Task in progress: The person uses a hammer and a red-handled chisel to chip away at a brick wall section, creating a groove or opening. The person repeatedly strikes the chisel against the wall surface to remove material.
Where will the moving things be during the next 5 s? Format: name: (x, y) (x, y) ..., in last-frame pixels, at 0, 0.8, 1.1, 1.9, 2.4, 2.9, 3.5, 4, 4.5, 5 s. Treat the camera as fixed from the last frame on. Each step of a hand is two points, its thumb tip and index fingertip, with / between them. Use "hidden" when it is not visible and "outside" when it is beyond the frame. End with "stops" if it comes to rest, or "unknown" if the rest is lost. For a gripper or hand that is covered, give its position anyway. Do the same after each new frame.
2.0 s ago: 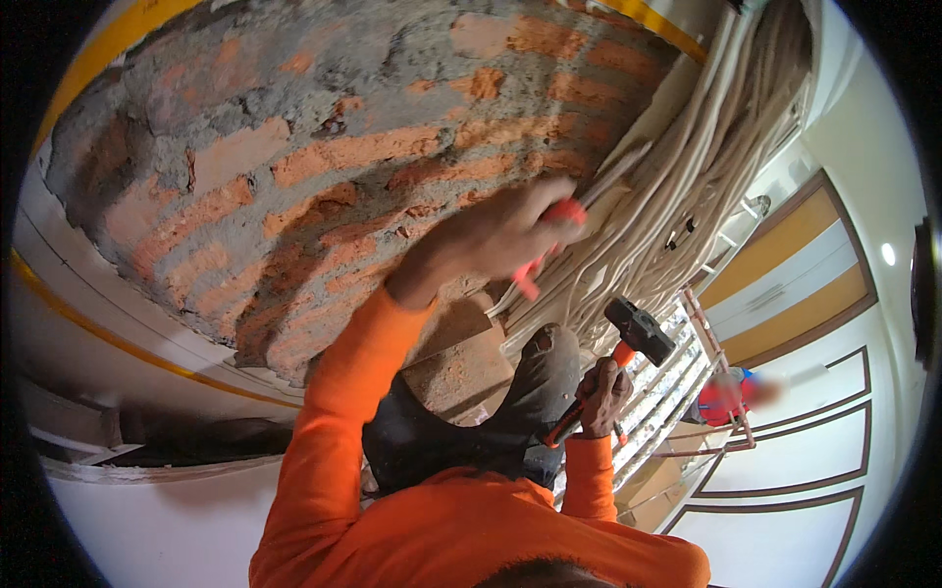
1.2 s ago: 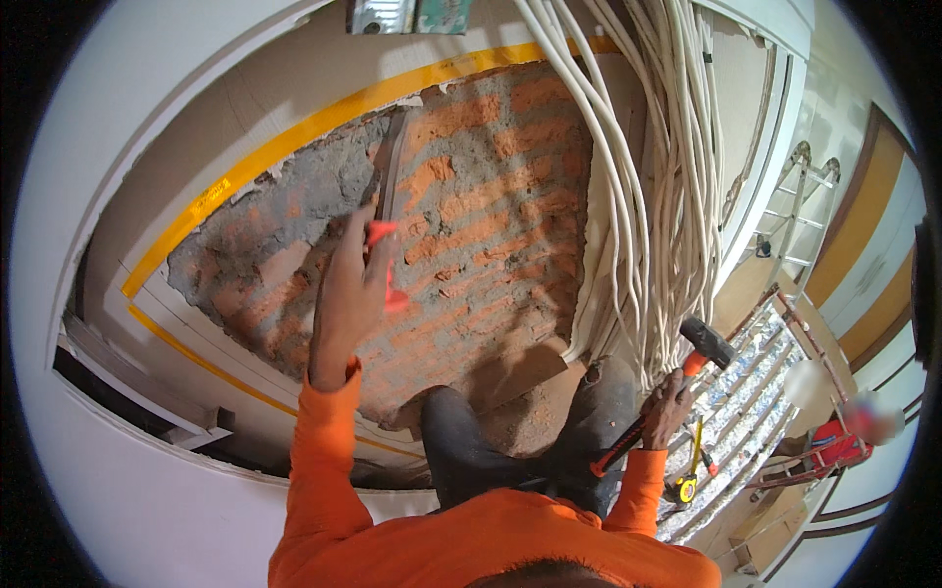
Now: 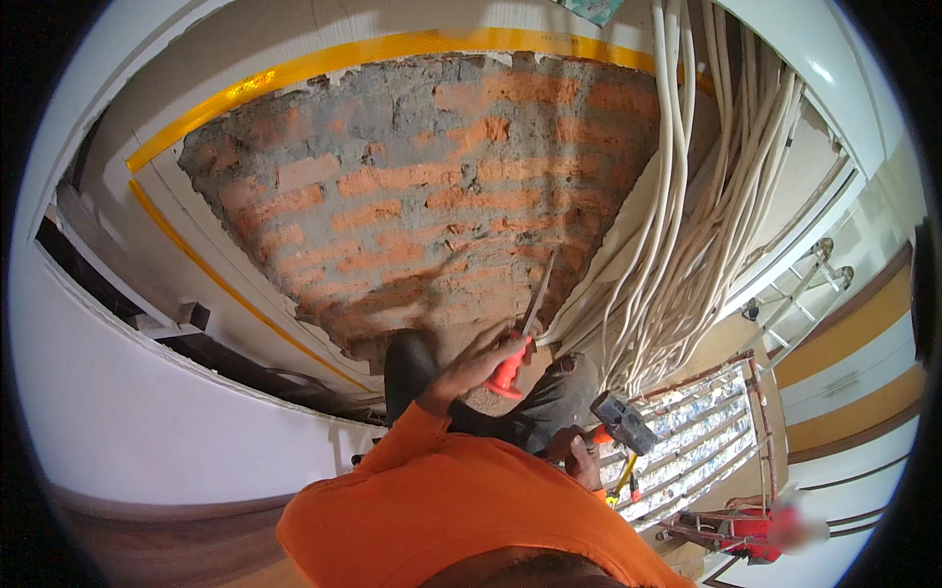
red-handled chisel: (520, 344) (606, 174) (611, 172) (629, 165) (626, 172) (626, 181) (632, 172) (631, 170) (631, 164) (623, 186)
hammer with black and orange handle: (596, 438) (632, 458) (617, 435) (600, 326) (580, 298) (631, 435) (614, 419) (607, 405) (606, 385) (559, 325)
left hand: (523, 340)/(530, 339) (598, 143)/(615, 172) (602, 138)/(624, 168) (628, 106)/(643, 144) (619, 116)/(632, 151) (626, 121)/(640, 163) (629, 118)/(641, 159) (629, 116)/(640, 155) (627, 116)/(636, 157) (627, 137)/(632, 178)
right hand: (574, 440)/(564, 441) (635, 484)/(596, 439) (618, 462)/(591, 418) (600, 322)/(578, 317) (574, 302)/(555, 293) (642, 470)/(653, 425) (633, 441)/(624, 406) (607, 392)/(603, 370) (599, 366)/(597, 354) (552, 308)/(540, 313)

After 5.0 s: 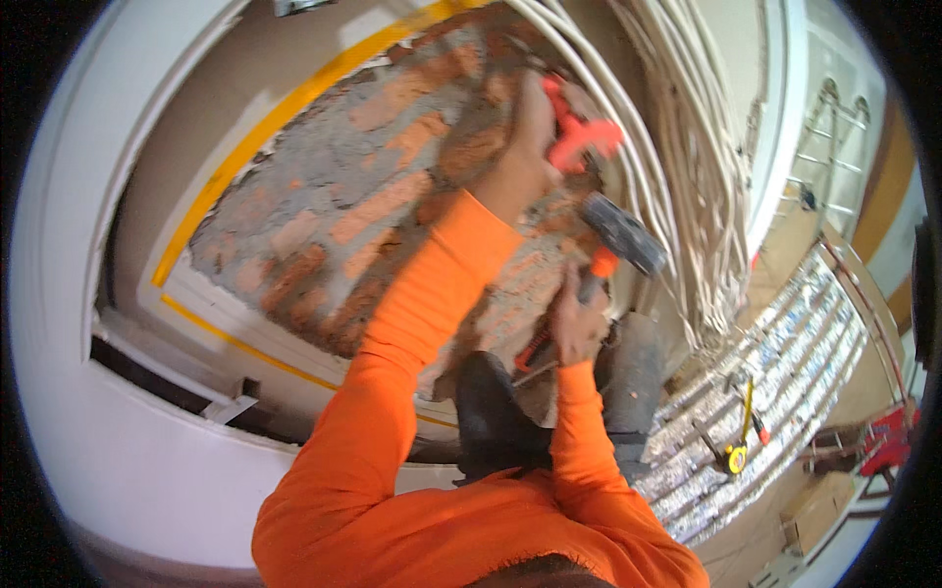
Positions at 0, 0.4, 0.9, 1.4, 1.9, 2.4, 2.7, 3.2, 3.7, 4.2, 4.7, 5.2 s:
red-handled chisel: (562, 109) (561, 134) (557, 126) (553, 118) (550, 111) (557, 97) (560, 93) (551, 78) (563, 87) (542, 105) (555, 89) (556, 84)
hammer with black and orange handle: (593, 282) (664, 334) (664, 370) (666, 355) (590, 291) (656, 355) (613, 289) (609, 275) (577, 267) (674, 334) (578, 236) (585, 230)
right hand: (576, 268)/(572, 279) (679, 340)/(644, 326) (697, 423)/(671, 360) (677, 382)/(657, 335) (596, 287)/(568, 291) (671, 377)/(642, 320) (614, 288)/(592, 279) (612, 271)/(588, 275) (558, 278)/(556, 284) (692, 346)/(648, 324) (582, 267)/(572, 252) (577, 250)/(578, 249)

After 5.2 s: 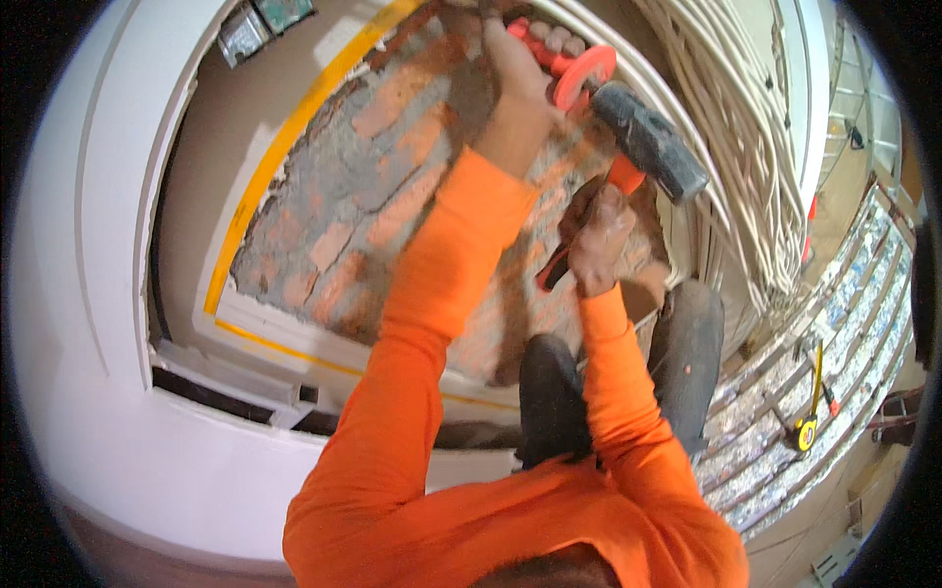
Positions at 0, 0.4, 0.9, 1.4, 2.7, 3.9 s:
red-handled chisel: (539, 49) (534, 38) (537, 46) (530, 34) (481, 105) (511, 90)
hammer with black and orange handle: (611, 197) (782, 320) (803, 348) (789, 335) (755, 300) (764, 342)
left hand: (487, 27)/(529, 36) (481, 15)/(521, 29) (488, 14)/(522, 45) (484, 8)/(515, 40) (453, 57)/(481, 74) (459, 44)/(505, 60)
right hand: (604, 220)/(607, 219) (798, 420)/(790, 341) (794, 459)/(806, 368) (814, 413)/(791, 345) (786, 306)/(732, 297) (786, 396)/(755, 318)

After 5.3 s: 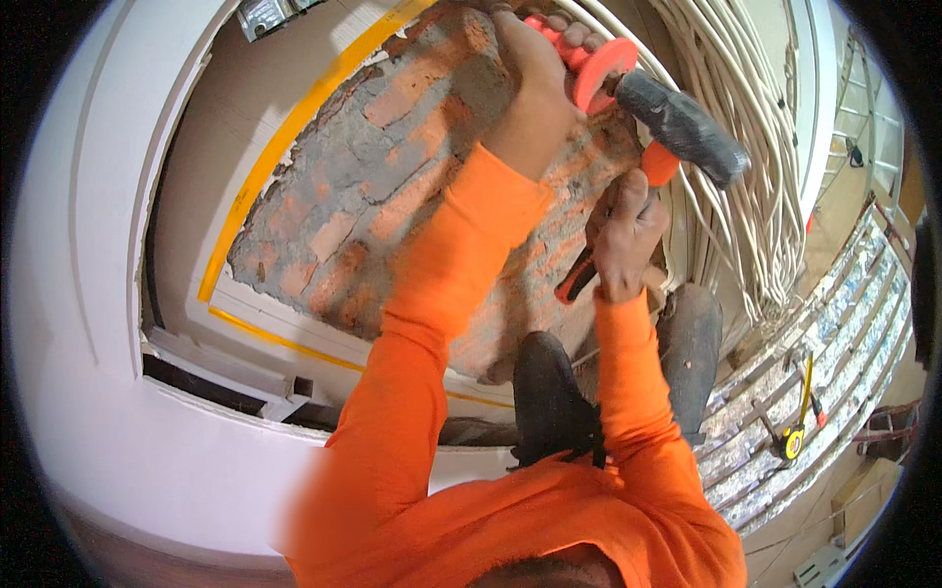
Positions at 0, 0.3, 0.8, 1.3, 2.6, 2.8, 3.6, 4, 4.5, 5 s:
red-handled chisel: (559, 46) (550, 51) (528, 67) (525, 91) (548, 63) (539, 50) (560, 21) (516, 16) (522, 110) (525, 87)
hammer with black and orange handle: (642, 185) (784, 324) (664, 261) (777, 336) (765, 331) (634, 198) (819, 336) (646, 233) (729, 307) (767, 365)
left hand: (506, 10)/(551, 36) (501, 14)/(544, 46) (485, 22)/(523, 41) (474, 39)/(521, 56) (480, 16)/(528, 48) (491, 12)/(540, 45) outside/(532, 7) outside/(492, 3) (473, 58)/(522, 72) (460, 40)/(516, 52)
right hand: (655, 202)/(643, 211) (803, 386)/(788, 327) (670, 245)/(644, 270) (803, 369)/(764, 319) (805, 416)/(785, 344) (664, 203)/(625, 213) (856, 427)/(849, 351) (651, 199)/(630, 219) (755, 313)/(708, 298) (800, 473)/(807, 402)

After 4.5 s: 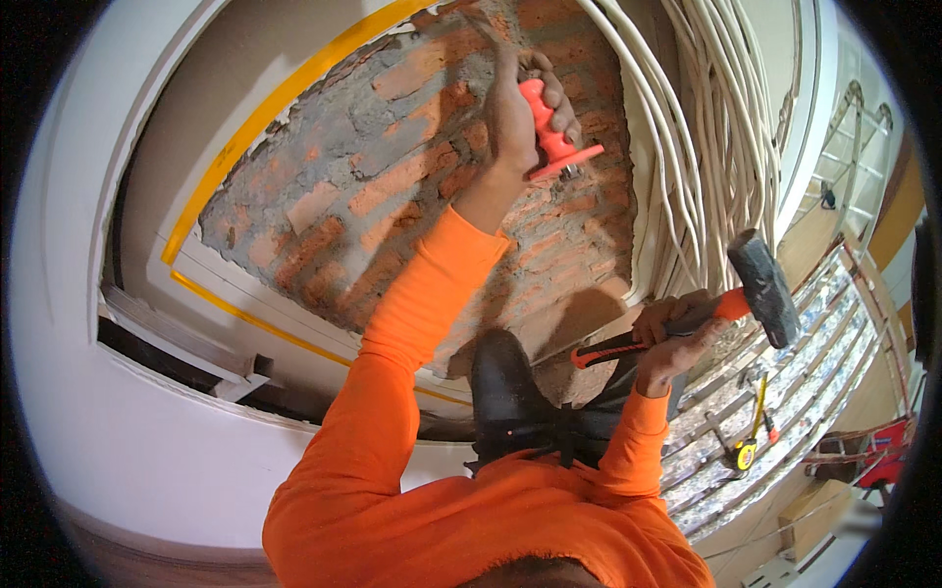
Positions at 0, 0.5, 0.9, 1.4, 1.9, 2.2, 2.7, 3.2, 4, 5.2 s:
red-handled chisel: (537, 106) (544, 85) (543, 71) (551, 73) (557, 57) (556, 55) (548, 50) (519, 68) (540, 86) (579, 69)
hammer with black and orange handle: (704, 318) (738, 372) (674, 284) (638, 246) (614, 201) (781, 364) (778, 355) (622, 268) (745, 369) (775, 339)
left hand: (501, 47)/(546, 70) (493, 27)/(543, 50) (498, 19)/(541, 47) (500, 11)/(545, 55) (492, 7)/(551, 46) (480, 6)/(538, 41) (474, 10)/(526, 43) (476, 12)/(515, 46) (495, 23)/(546, 58) (524, 3)/(551, 38)
right hand: (729, 326)/(683, 308) (767, 472)/(776, 406) (674, 301)/(659, 271) (629, 245)/(622, 241) (603, 223)/(602, 218) (797, 462)/(788, 390) (810, 425)/(789, 362) (635, 254)/(602, 276) (770, 459)/(774, 398) (792, 419)/(782, 355)

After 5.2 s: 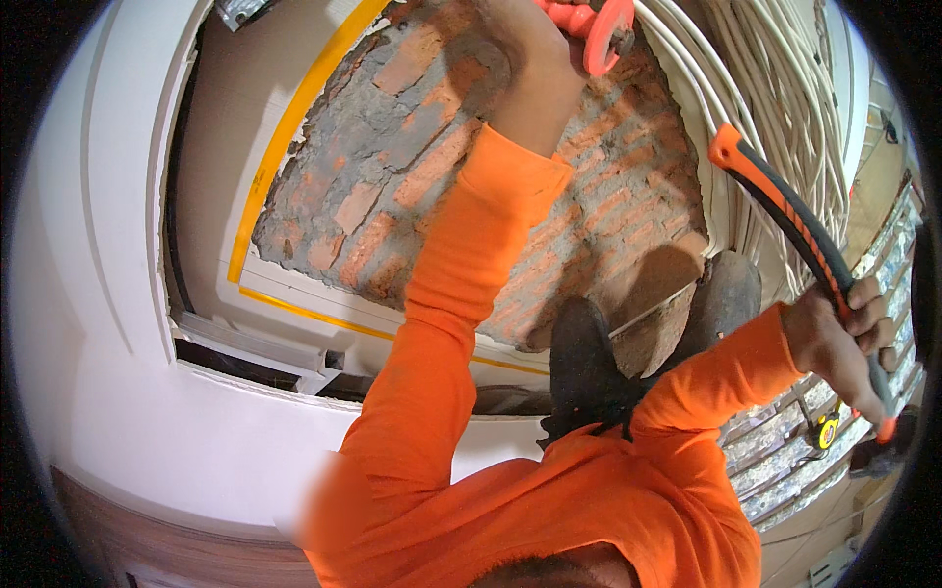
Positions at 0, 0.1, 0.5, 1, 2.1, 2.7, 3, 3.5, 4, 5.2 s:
red-handled chisel: (562, 15) (548, 10) (548, 12) (539, 18) (526, 60) (525, 42) (532, 28) (552, 18) (533, 6) (508, 76)
hammer with black and orange handle: (849, 301) (778, 260) (843, 293) (802, 242) (824, 305) (732, 229) (789, 290) (876, 322) (872, 292) (723, 223)
left hand: outside outside outside outside (464, 9)/(500, 27) outside/(496, 10) outside outside outside (464, 25)/(483, 39)
right hand: (865, 404)/(856, 323) (820, 305)/(787, 234) (884, 403)/(875, 331) (832, 246)/(789, 226) (856, 338)/(814, 280) (750, 228)/(715, 218) (831, 354)/(796, 281) (883, 442)/(885, 365) unknown

